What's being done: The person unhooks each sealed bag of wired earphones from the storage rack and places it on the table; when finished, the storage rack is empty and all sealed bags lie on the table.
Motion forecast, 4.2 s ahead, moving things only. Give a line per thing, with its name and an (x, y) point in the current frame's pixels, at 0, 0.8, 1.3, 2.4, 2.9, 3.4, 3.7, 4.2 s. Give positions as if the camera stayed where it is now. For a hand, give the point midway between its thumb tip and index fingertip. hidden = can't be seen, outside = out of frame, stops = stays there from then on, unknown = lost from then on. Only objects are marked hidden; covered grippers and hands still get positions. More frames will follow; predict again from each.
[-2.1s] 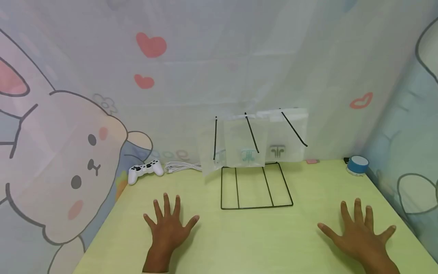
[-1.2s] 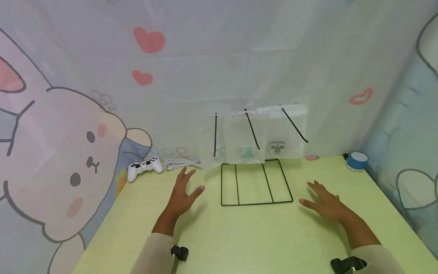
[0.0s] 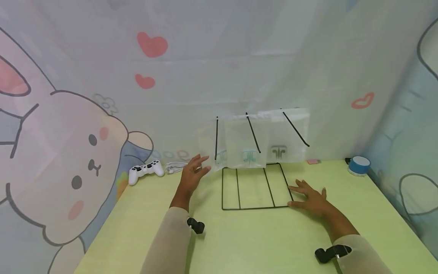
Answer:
sealed bag of light blue earphones: (212, 149) (212, 149) (212, 150) (208, 161) (203, 164) (199, 164) (197, 167) (193, 167)
left hand: (209, 160) (215, 152) (213, 151) (206, 159) (202, 162) (200, 163) (199, 165) (195, 164)

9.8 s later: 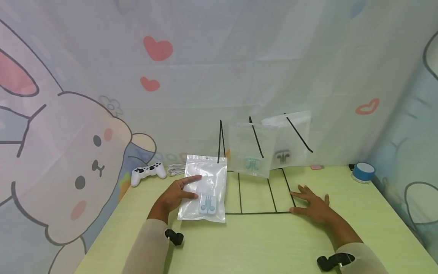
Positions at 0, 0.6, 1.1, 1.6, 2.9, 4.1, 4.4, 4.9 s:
left hand: (200, 185) (198, 185) (200, 187) (198, 187) (197, 183) (222, 172) (228, 170) (234, 164)

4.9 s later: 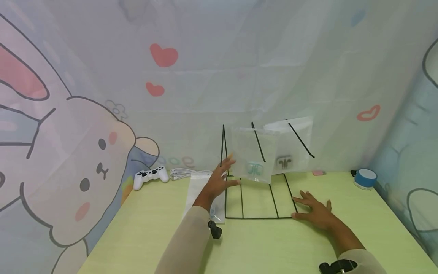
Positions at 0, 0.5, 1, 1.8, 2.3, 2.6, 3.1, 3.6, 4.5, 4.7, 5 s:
sealed bag of teal earphones: (254, 155) (254, 155) (251, 157) (256, 161) (256, 166) (256, 167) (258, 172) (259, 175) (261, 181) stops
left hand: (236, 168) (241, 166) (248, 170) (252, 169) (252, 172) (251, 173) (252, 177) (254, 182) (254, 188) (254, 190) (254, 192)

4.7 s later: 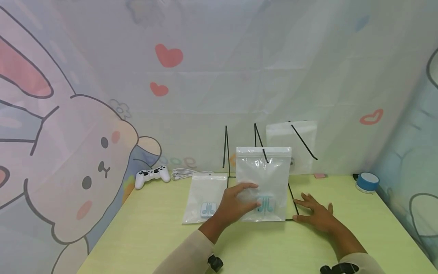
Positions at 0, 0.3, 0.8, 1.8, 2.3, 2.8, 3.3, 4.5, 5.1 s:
sealed bag of teal earphones: (263, 184) (263, 186) (264, 192) (268, 201) (265, 206) (260, 206) (250, 203) (214, 197) (198, 195)
left hand: (255, 192) (255, 194) (257, 200) (260, 210) (258, 215) (254, 211) (244, 206) (211, 196) (194, 193)

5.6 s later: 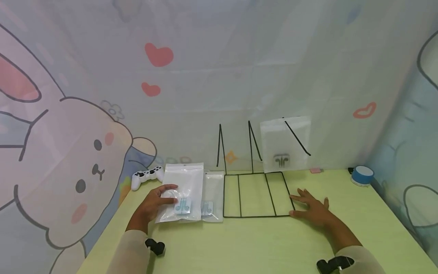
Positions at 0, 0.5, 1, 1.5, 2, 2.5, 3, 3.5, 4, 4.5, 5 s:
sealed bag of teal earphones: (181, 193) (174, 197) (171, 199) (168, 201) stops
left hand: (179, 191) (173, 195) (170, 196) (167, 197) (163, 194) (161, 192) (166, 190) (177, 185) (192, 186) (208, 186) (225, 187)

